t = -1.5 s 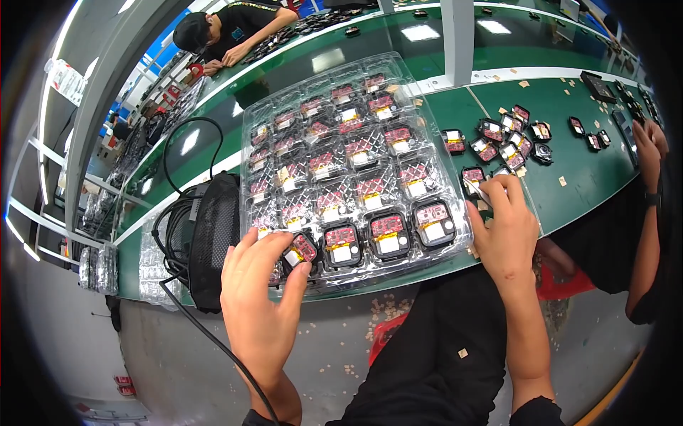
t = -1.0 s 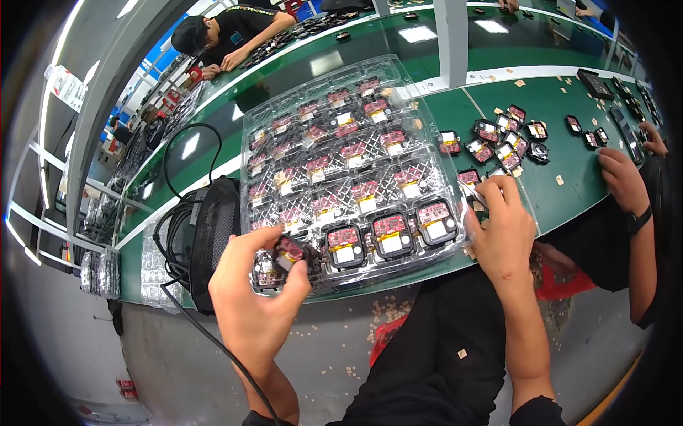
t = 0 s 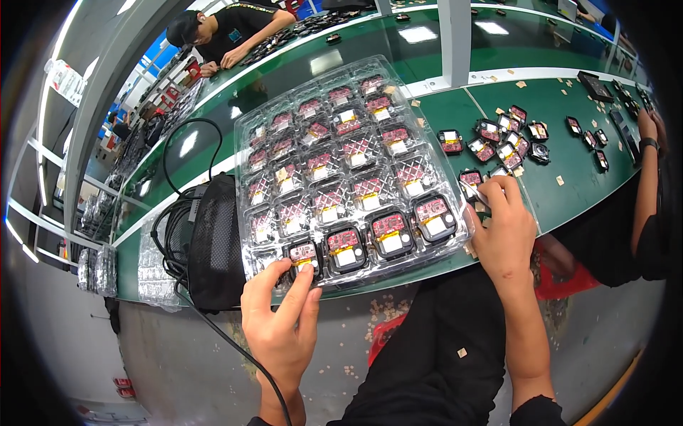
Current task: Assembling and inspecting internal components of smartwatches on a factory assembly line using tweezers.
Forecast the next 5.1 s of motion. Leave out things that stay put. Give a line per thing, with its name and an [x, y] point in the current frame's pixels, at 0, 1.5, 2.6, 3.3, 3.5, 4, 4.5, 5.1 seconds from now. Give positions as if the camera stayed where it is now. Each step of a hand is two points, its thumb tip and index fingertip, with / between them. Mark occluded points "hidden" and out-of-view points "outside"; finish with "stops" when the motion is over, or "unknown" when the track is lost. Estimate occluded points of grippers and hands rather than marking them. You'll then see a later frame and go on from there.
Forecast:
open black smartwatch case with red circuit board: [472, 180] [421, 339] [423, 330] [423, 329] [422, 330] [420, 331] [264, 310] [272, 262]
metal tweezers: [475, 193] [461, 344] [438, 325] [437, 325] [438, 323] [434, 324] [509, 191] hidden
left hand: [309, 291]/[304, 267] [391, 346]/[426, 312] [421, 354]/[413, 307] [423, 349]/[415, 307] unknown
right hand: [466, 206]/[482, 195] [444, 340]/[451, 315] [447, 331]/[448, 320] [450, 328]/[449, 319] [453, 330]/[451, 319] [454, 328]/[452, 317] [506, 191]/[513, 174] [499, 192]/[507, 175]

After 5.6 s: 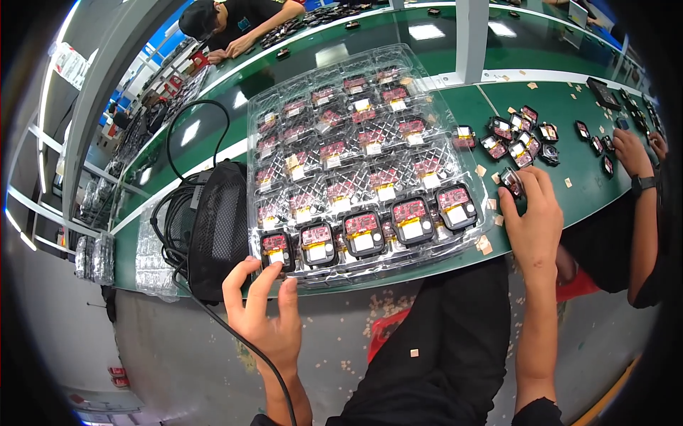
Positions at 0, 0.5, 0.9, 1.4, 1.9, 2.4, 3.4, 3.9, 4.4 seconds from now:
open black smartwatch case with red circuit board: [511, 182] [510, 183] [510, 185] [520, 254] [437, 335] [432, 333] [422, 333] [332, 329] [267, 216]
metal tweezers: hidden hidden hidden hidden [467, 338] [442, 323] [429, 324] [510, 198] [497, 176]
left hand: [286, 279]/[271, 260] [307, 275]/[278, 245] [308, 276]/[277, 244] [406, 371]/[393, 339] [423, 360]/[432, 308] [412, 348]/[423, 305] [409, 348]/[415, 308] [326, 373]/[295, 312] [274, 237]/[257, 228]
right hand: [506, 189]/[518, 176] [507, 190]/[517, 178] [506, 191]/[517, 180] [502, 279]/[530, 241] [442, 357]/[468, 316] [455, 333]/[454, 316] [445, 338]/[444, 318] [504, 203]/[510, 182] [491, 183]/[503, 165]

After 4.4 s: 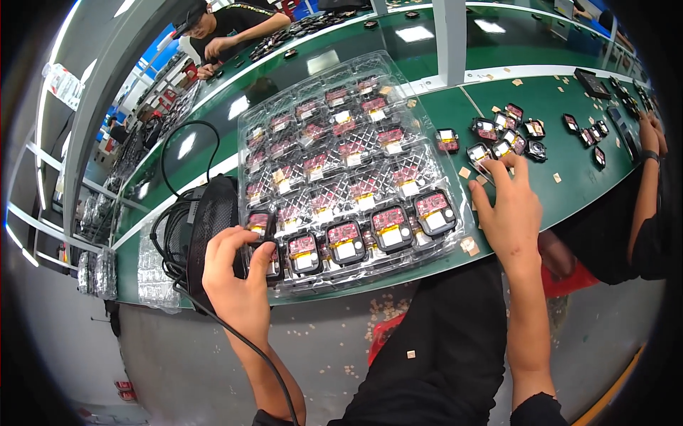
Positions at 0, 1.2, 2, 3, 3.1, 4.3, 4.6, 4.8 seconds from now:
open black smartwatch case with red circuit board: [259, 227] [263, 223] [264, 215] stops
open black smartwatch case with red circuit board: [480, 155] [482, 157] [480, 164] [418, 326] [418, 326] [425, 327] [423, 324] [394, 344]
metal tweezers: [483, 177] [482, 184] [483, 184] [436, 320] [434, 320] [436, 319] [434, 317] [478, 269]
left hand: [268, 247]/[251, 239] [257, 236]/[251, 230] [269, 247]/[266, 227] [407, 350]/[413, 304] [406, 349]/[412, 304] [420, 348]/[416, 307] [425, 346]/[415, 302] [389, 381]/[379, 318]
right hand: [478, 184]/[489, 166] [479, 189]/[487, 170] [478, 188]/[487, 176] [440, 337]/[445, 306] [442, 334]/[442, 306] [446, 326]/[445, 314] [452, 322]/[447, 310] [478, 277]/[484, 265]

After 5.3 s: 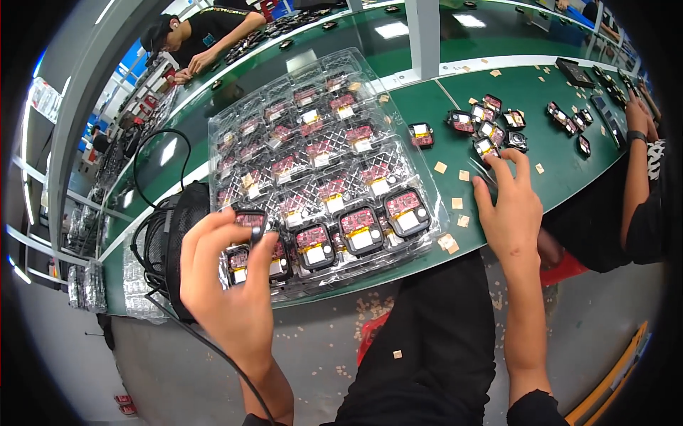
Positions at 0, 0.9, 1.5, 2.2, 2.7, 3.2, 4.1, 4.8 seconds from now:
open black smartwatch case with red circuit board: [250, 227] [260, 209] stops
open black smartwatch case with red circuit board: [487, 150] [493, 194] [399, 336] [393, 327] [393, 329] [394, 325] [301, 194] [299, 194]
open black smartwatch case with red circuit board: [461, 121] [461, 121] [461, 121] [461, 121] [461, 121] [461, 121] [461, 121] [473, 145]
metal tweezers: [483, 174] [467, 269] [436, 354] [405, 319] [406, 320] [406, 318] [470, 155] [477, 166]
left hand: [267, 239]/[243, 233] [259, 242]/[239, 203] [398, 366]/[392, 307] [379, 350]/[379, 304] [383, 350]/[382, 305] [389, 345]/[385, 303] [309, 218]/[295, 207] [303, 210]/[292, 211]
right hand: [481, 180]/[492, 161] [486, 211]/[513, 187] [402, 364]/[423, 325] [415, 328]/[418, 311] [418, 327]/[420, 314] [425, 328]/[420, 311] [464, 169]/[470, 131] [468, 173]/[478, 154]

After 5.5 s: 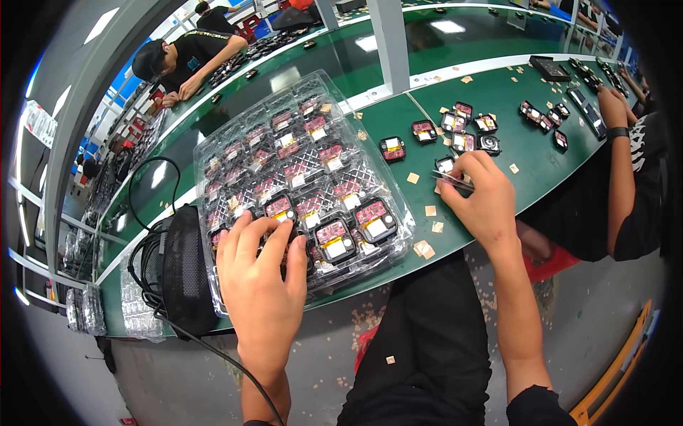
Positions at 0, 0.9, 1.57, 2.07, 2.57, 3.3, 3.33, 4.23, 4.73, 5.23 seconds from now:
open black smartwatch case with red circuit board: [447, 168] [374, 321] [379, 321] [380, 323] [381, 321] [364, 329] [357, 319] [315, 187] stops
open black smartwatch case with red circuit board: [463, 142] [463, 142] [463, 142] [463, 142] [463, 142] [461, 141] [461, 142] [464, 169] [437, 286] [388, 324]
metal tweezers: [452, 180] [389, 316] [394, 316] [395, 315] [394, 314] [464, 171] [464, 171] hidden hidden [439, 321]
left hand: [290, 242]/[282, 225] [368, 343]/[360, 301] [376, 342]/[370, 302] [382, 343]/[370, 302] [382, 341]/[374, 301] [390, 364]/[342, 318] [382, 345]/[336, 308] [334, 229]/[309, 195] [422, 341]/[409, 303] [400, 329]/[392, 320]
right hand: [447, 185]/[459, 176] [404, 325]/[401, 308] [411, 318]/[406, 310] [413, 318]/[409, 309] [409, 318]/[407, 309] [461, 166]/[471, 151] [459, 167]/[470, 153] [457, 177]/[472, 168] [430, 311]/[450, 269] [393, 343]/[402, 320]

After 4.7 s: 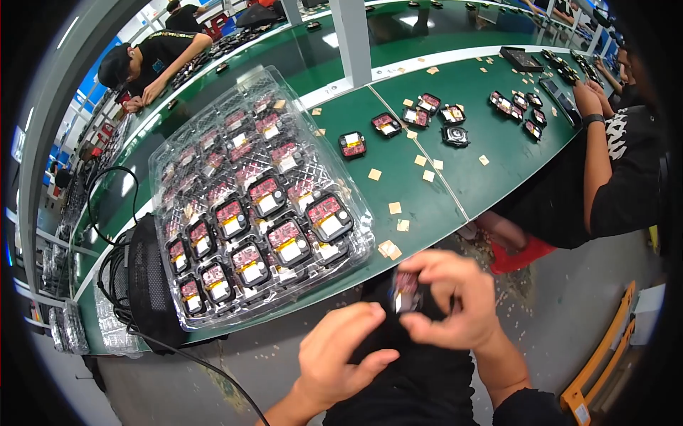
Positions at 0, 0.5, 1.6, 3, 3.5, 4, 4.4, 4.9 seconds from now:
open black smartwatch case with red circuit board: [406, 292] [357, 331] [336, 333] [344, 331] [351, 327] [351, 327] [354, 328] [357, 330]
metal tweezers: hidden [412, 325] [351, 324] [359, 324] [371, 321] stops
left hand: [395, 348]/[377, 310] [373, 334]/[362, 327] [342, 351]/[324, 307] [355, 346]/[336, 305] [365, 344]/[345, 301] [365, 343]/[344, 302] [368, 344]/[346, 303] [370, 345]/[349, 305]
right hand: [401, 316]/[419, 273] [365, 351]/[373, 326] [377, 330]/[367, 316] [385, 332]/[375, 319] [394, 326]/[384, 316] stops

